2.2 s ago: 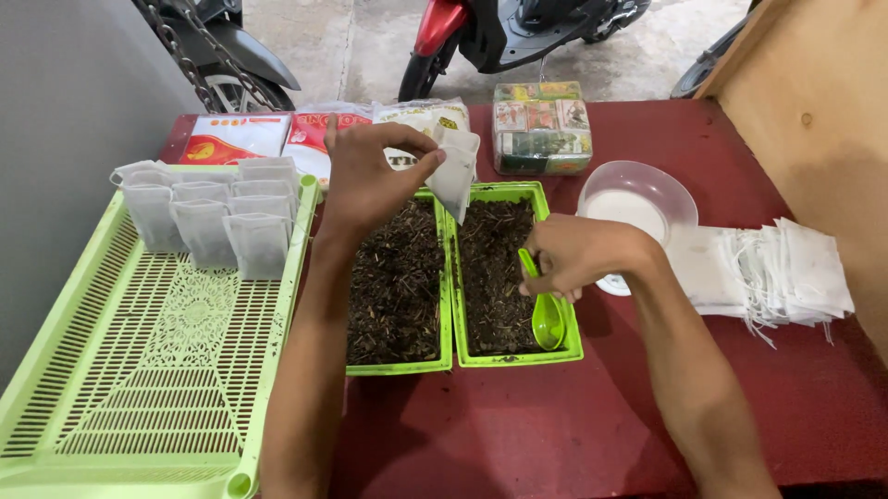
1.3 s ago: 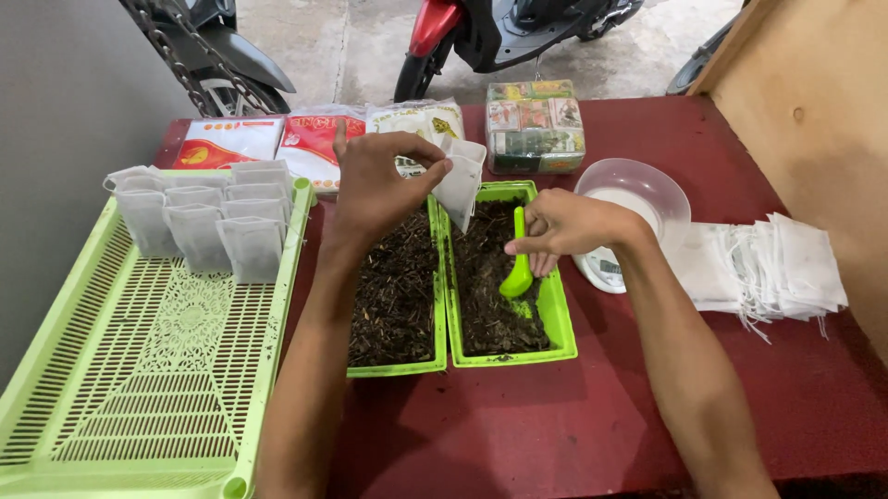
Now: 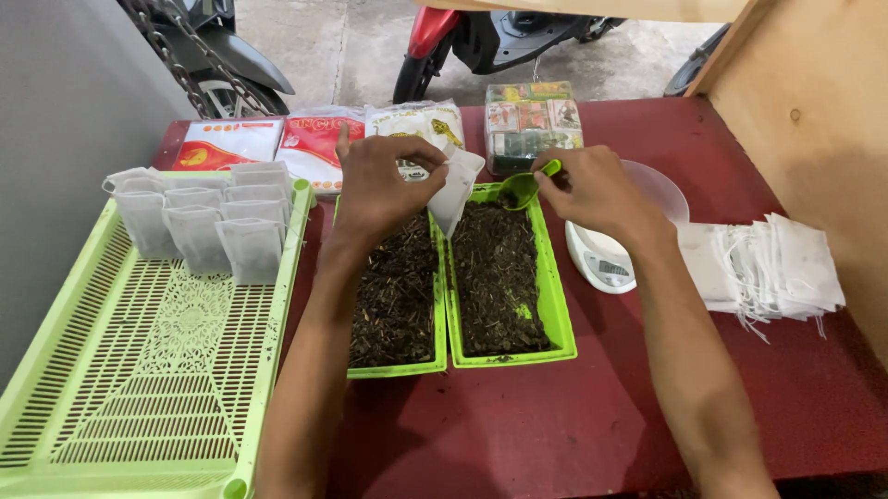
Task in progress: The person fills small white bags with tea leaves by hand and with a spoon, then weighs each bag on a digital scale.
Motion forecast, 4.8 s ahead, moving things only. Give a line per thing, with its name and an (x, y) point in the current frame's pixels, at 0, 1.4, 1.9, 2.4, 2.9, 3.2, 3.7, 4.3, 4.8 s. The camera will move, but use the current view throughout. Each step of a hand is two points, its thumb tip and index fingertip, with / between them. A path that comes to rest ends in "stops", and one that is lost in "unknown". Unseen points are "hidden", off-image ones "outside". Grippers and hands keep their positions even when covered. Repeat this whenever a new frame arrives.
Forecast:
green plastic spoon: (527, 186) (529, 186) (517, 186) (535, 227) (522, 205) (515, 211) (510, 201) (505, 211) (500, 218)
right hand: (541, 183)/(539, 176) (537, 179)/(539, 174) (525, 180)/(529, 172) (527, 212)/(545, 225) (520, 194)/(531, 209) (517, 209)/(522, 211) (513, 203)/(511, 199) (517, 200)/(512, 203) (512, 209)/(510, 215)

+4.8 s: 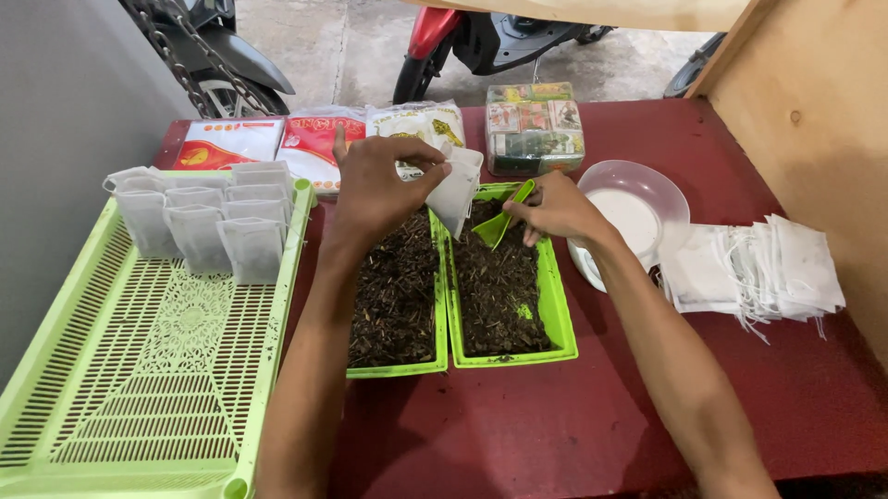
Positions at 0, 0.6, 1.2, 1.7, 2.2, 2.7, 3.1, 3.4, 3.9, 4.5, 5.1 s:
small white drawstring tea bag: (457, 190) (451, 185) (447, 183) (447, 183) (446, 183) (446, 183) (446, 184) (448, 185) (474, 204) (488, 215) (491, 226)
green plastic spoon: (501, 219) (498, 219) (506, 194) (514, 189) (516, 190) (522, 191) (520, 195) (526, 187) (567, 164) (566, 167) (556, 174)
left hand: (447, 163)/(449, 156) (445, 163)/(446, 156) (438, 160)/(441, 153) (438, 158)/(438, 152) (438, 159)/(438, 152) (437, 158)/(436, 153) (440, 158)/(438, 152) (439, 162)/(443, 155) (465, 182)/(471, 174) (483, 196)/(488, 189) (490, 201)/(496, 194)
right hand: (513, 210)/(511, 215) (513, 203)/(515, 204) (526, 179)/(521, 179) (535, 174)/(530, 174) (534, 174)/(530, 175) (539, 172)/(538, 177) (539, 177)/(536, 181) (545, 169)/(542, 173) (588, 144)/(584, 148) (590, 146)/(583, 151) (579, 154)/(571, 158)

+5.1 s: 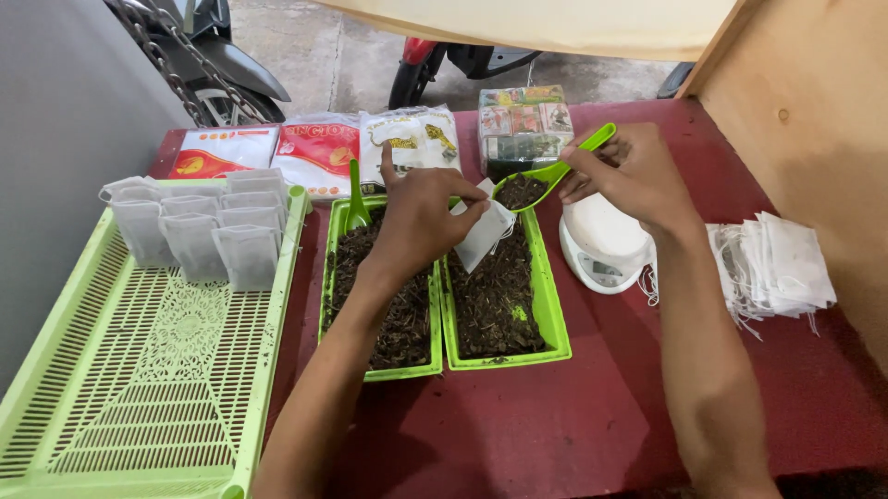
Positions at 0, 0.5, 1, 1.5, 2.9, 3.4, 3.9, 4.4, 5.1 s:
small white drawstring tea bag: (483, 229) (486, 240) (497, 230) (492, 213) (460, 199) (455, 194) (454, 196) (454, 196) (448, 193)
green plastic spoon: (545, 176) (534, 188) (527, 184) (507, 188) hidden (508, 199) (505, 198) (500, 206) (490, 220)
left hand: (481, 204)/(487, 197) (492, 209)/(499, 203) (497, 204)/(502, 199) (488, 196)/(491, 187) (452, 177)/(455, 171) (447, 168)/(445, 164) stops
right hand: (567, 156)/(560, 160) (544, 171)/(541, 182) (523, 186)/(527, 180) (508, 193)/(507, 188) (504, 197)/(500, 186) (514, 179)/(526, 182) (514, 189)/(510, 199) (508, 194)/(504, 204) (498, 198)/(498, 208)

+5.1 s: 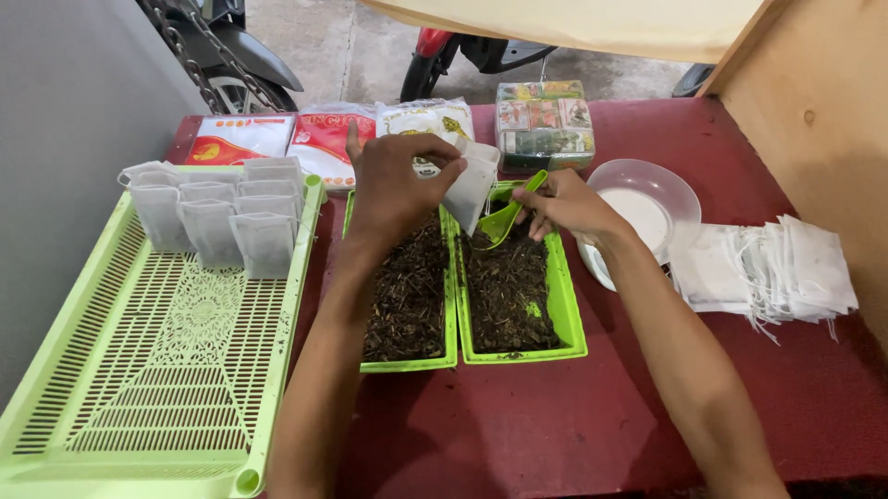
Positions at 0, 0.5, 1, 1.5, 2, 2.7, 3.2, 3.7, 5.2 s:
small white drawstring tea bag: (470, 186) (468, 184) (482, 201) (502, 234) (496, 207) (474, 179) (489, 192) (508, 144) (509, 131)
green plastic spoon: (506, 215) (532, 188) (560, 168) (544, 177) (550, 154) (513, 224) stops
left hand: (466, 161)/(465, 154) (461, 158)/(461, 150) (470, 178)/(478, 171) (505, 204)/(510, 200) (487, 186)/(487, 183) (460, 157)/(463, 151) (481, 159)/(492, 152) (466, 162)/(478, 132) (481, 151)/(472, 141)
right hand: (516, 193)/(515, 203) (547, 166)/(544, 177) (577, 144)/(575, 155) (552, 177)/(550, 174) (557, 156)/(558, 150) (522, 202)/(529, 186) (527, 189)/(509, 157) (535, 166)/(538, 161) (536, 168)/(539, 157)

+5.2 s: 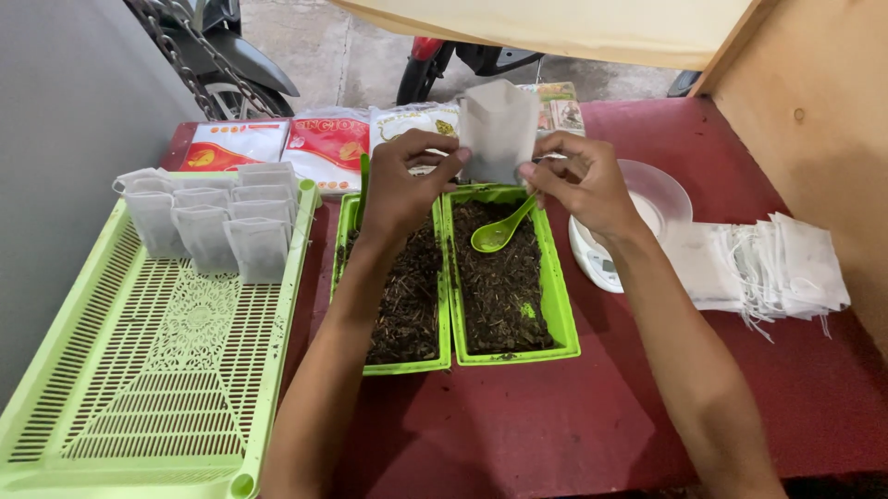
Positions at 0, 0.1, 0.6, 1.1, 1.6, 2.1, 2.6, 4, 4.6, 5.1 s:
small white drawstring tea bag: (497, 133) (505, 150) (506, 155) (504, 164) (498, 166) (498, 162) (496, 156) (490, 184) (507, 159) (501, 151)
left hand: (469, 153)/(461, 144) (471, 156)/(467, 146) (497, 173)/(488, 160) (487, 166)/(481, 157) (481, 169)/(481, 160) (474, 154)/(470, 147) (468, 155)/(466, 152) (477, 146)/(496, 139) (512, 202)/(500, 165) (504, 188)/(491, 154)
right hand: (525, 170)/(528, 158) (519, 174)/(525, 154) (514, 174)/(521, 166) (516, 174)/(519, 166) (515, 169)/(515, 166) (524, 162)/(523, 161) (530, 164)/(526, 153) (526, 165)/(528, 161) (546, 150)/(549, 143) (517, 179)/(525, 166)

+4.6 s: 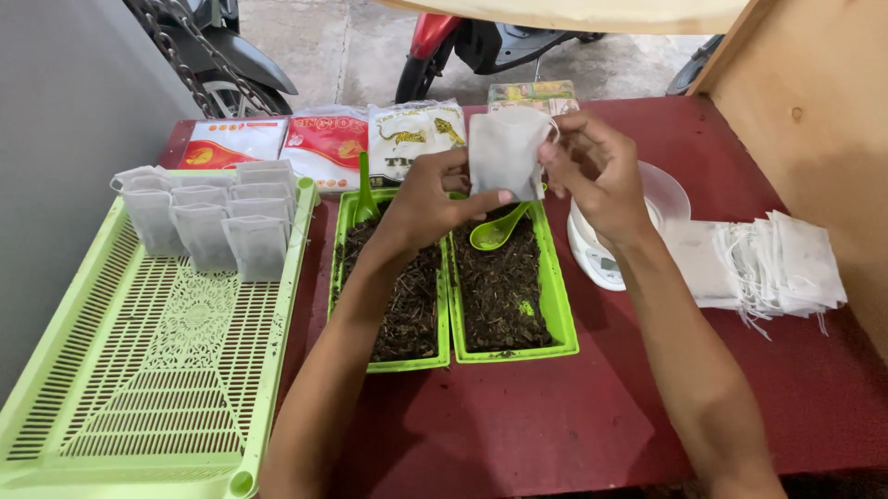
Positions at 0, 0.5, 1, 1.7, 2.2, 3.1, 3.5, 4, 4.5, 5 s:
small white drawstring tea bag: (506, 155) (501, 147) (508, 144) (499, 149) (505, 147) (496, 162) (501, 172) (494, 177) (495, 189) (495, 191)
left hand: (512, 198)/(500, 162) (504, 184)/(491, 150) (500, 168)/(500, 157) (495, 165)/(488, 156) (504, 177)/(494, 148) (494, 156)/(454, 143) (491, 156)/(467, 144) (490, 153)/(476, 140) (480, 163)/(472, 151) (476, 168)/(485, 154)
right hand: (545, 147)/(548, 140) (517, 175)/(524, 163) (522, 168)/(530, 155) (524, 165)/(525, 161) (533, 148)/(535, 145) (517, 165)/(528, 162) (509, 177)/(526, 173) (518, 176)/(531, 153) (515, 168)/(522, 159) (518, 178)/(533, 151)

